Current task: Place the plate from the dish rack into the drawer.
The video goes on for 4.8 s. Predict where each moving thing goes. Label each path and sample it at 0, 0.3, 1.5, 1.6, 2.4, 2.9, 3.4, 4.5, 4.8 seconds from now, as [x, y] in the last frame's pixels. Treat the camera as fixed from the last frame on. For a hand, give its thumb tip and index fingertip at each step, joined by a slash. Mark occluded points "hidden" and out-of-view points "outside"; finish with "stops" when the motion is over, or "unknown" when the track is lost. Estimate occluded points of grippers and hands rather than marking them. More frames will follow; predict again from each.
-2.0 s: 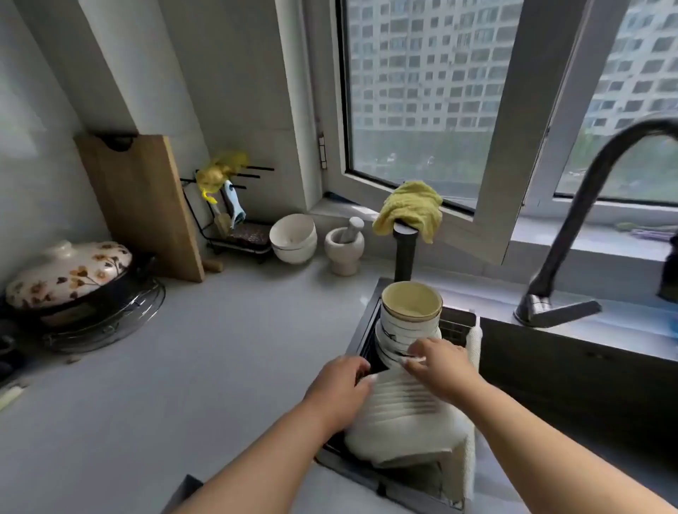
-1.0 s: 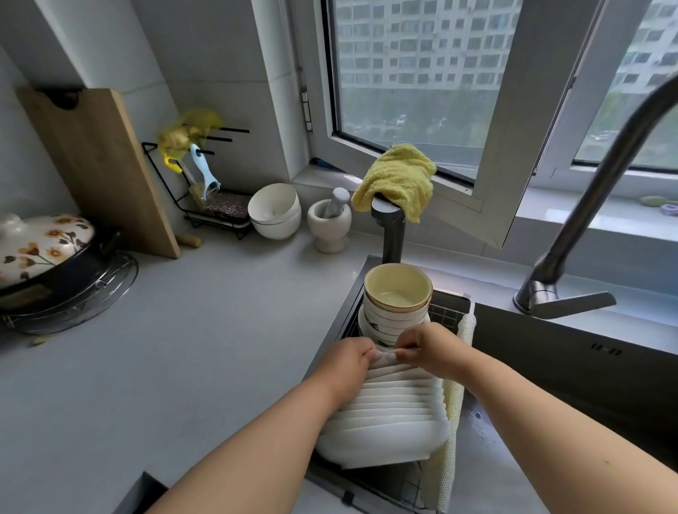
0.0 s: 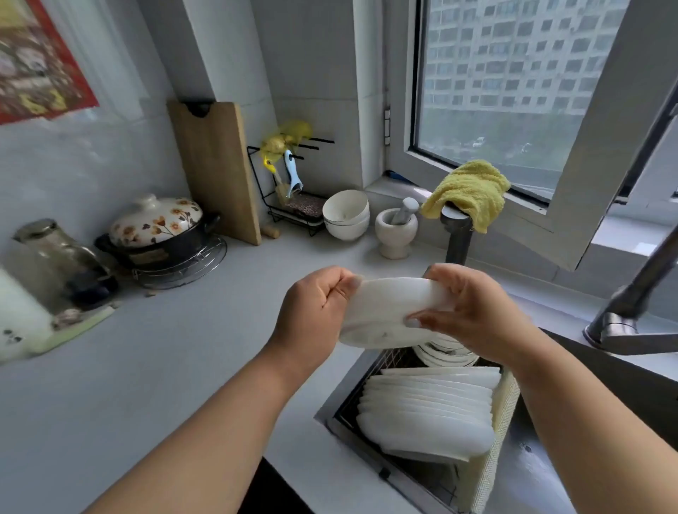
white shallow plate: [390, 313] [226, 389] hidden hidden hidden hidden hidden hidden hidden
left hand: [358, 269]/[355, 298] [112, 360]/[149, 367] unknown
right hand: [404, 323]/[419, 302] [255, 419]/[264, 386] unknown

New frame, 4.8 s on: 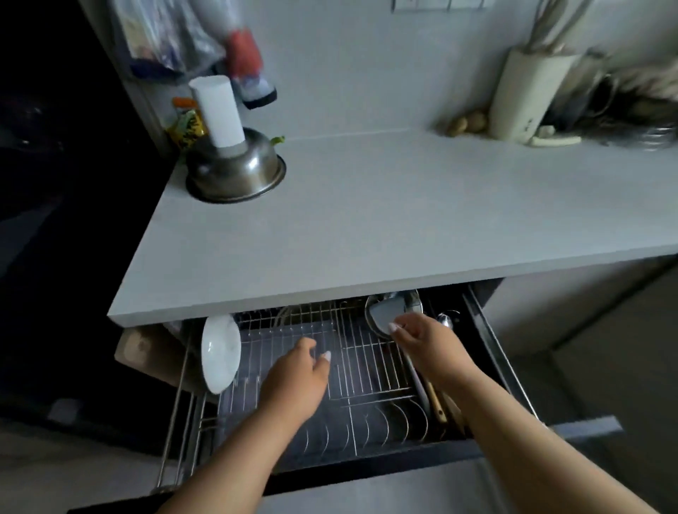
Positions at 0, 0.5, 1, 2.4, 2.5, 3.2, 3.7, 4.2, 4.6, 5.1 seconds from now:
white shallow plate: hidden hidden outside outside outside outside outside [511, 342] [296, 384] [241, 357]
left hand: [329, 346]/[317, 335] [648, 338]/[624, 323] outside outside outside outside outside [411, 340]/[424, 353] [211, 416]/[201, 413] [199, 436]/[181, 410]
right hand: [386, 323]/[393, 323] outside outside outside outside outside outside [560, 317]/[542, 322] [319, 357]/[316, 355] [245, 332]/[261, 321]

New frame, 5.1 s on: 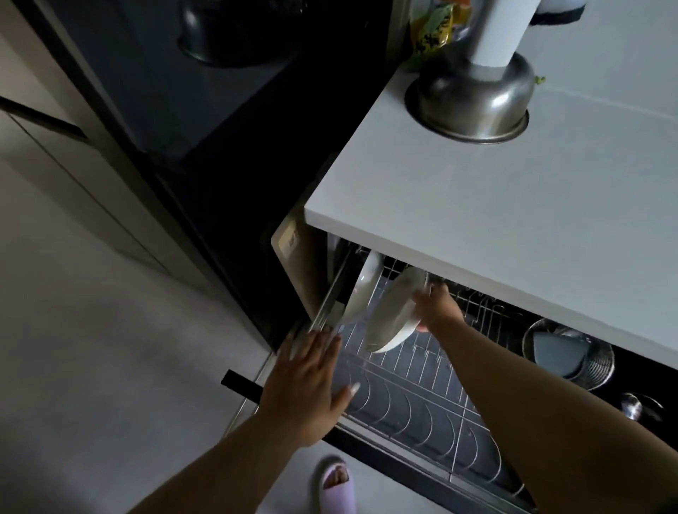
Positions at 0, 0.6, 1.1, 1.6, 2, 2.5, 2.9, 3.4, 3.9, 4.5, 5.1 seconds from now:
white shallow plate: [395, 309] [370, 295] [379, 291] stops
left hand: [358, 378]/[336, 334] [356, 377]/[331, 342] [359, 378]/[340, 322] [456, 358]/[434, 322] outside outside outside outside unknown
right hand: [415, 289]/[428, 285] [381, 272]/[387, 276] [381, 284]/[400, 278] [505, 354]/[501, 354] outside outside unknown

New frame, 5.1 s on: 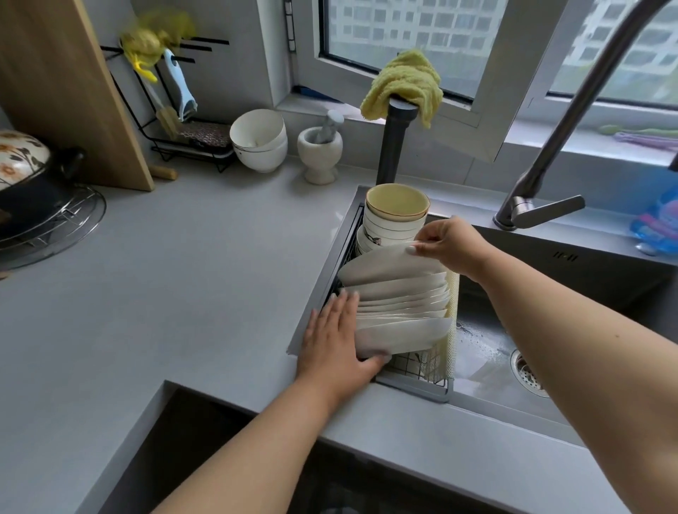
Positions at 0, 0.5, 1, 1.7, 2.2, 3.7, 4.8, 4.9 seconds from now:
white shallow plate: [392, 264] [395, 258] [412, 241] outside hidden hidden hidden hidden
left hand: [390, 349]/[352, 288] [387, 352]/[366, 294] [386, 359]/[354, 290] outside/[261, 510] unknown
right hand: [405, 248]/[414, 251] [410, 236]/[420, 236] [437, 210]/[443, 211] outside unknown

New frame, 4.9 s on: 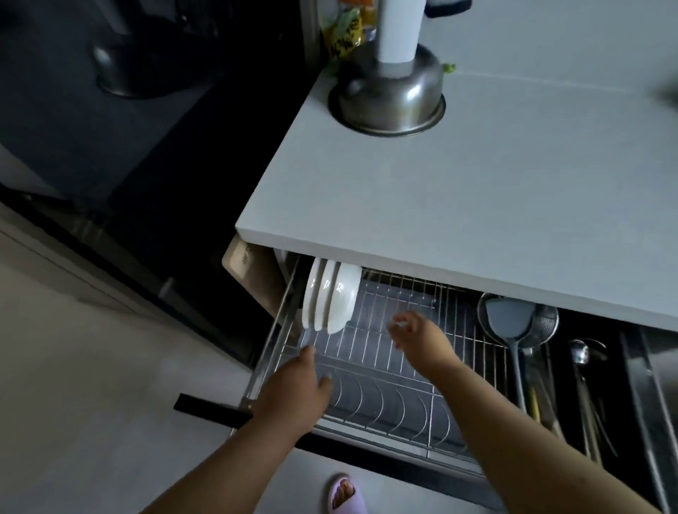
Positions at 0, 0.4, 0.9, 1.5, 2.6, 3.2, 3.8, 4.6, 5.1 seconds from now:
left hand: [332, 368]/[317, 339] [501, 377]/[486, 336] outside outside outside outside unknown
right hand: [389, 323]/[390, 324] [559, 364]/[555, 350] outside unknown

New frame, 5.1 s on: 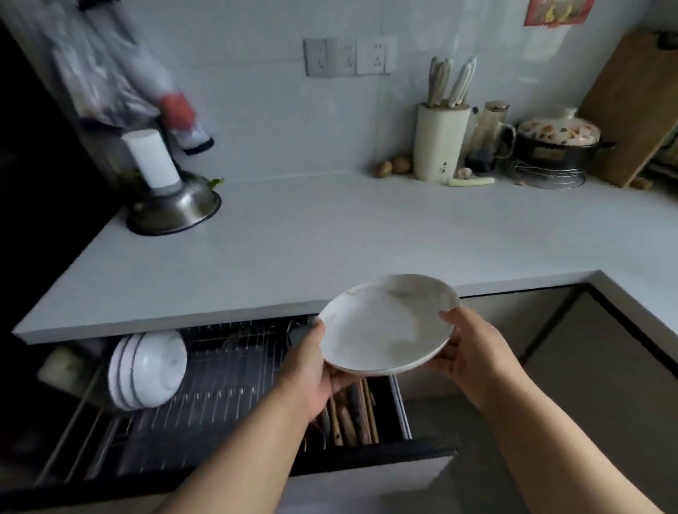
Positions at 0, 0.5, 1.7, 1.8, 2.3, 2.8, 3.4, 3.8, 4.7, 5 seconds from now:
white shallow plate: [388, 324] [194, 380] [175, 368] [174, 368] [182, 358] [182, 358] [182, 358] hidden hidden hidden
left hand: [321, 319]/[344, 327] [114, 398]/[116, 388] [89, 422]/[86, 395] [92, 423]/[88, 397] [106, 419]/[98, 393] [207, 360]/[209, 347] [478, 384]/[472, 368] [651, 415]/[641, 397] outside outside
right hand: [440, 314]/[427, 314] [216, 355]/[215, 354] [157, 345]/[174, 344] [157, 346]/[173, 345] [147, 366]/[168, 363] [239, 347]/[251, 346] [557, 393]/[561, 389] outside outside outside

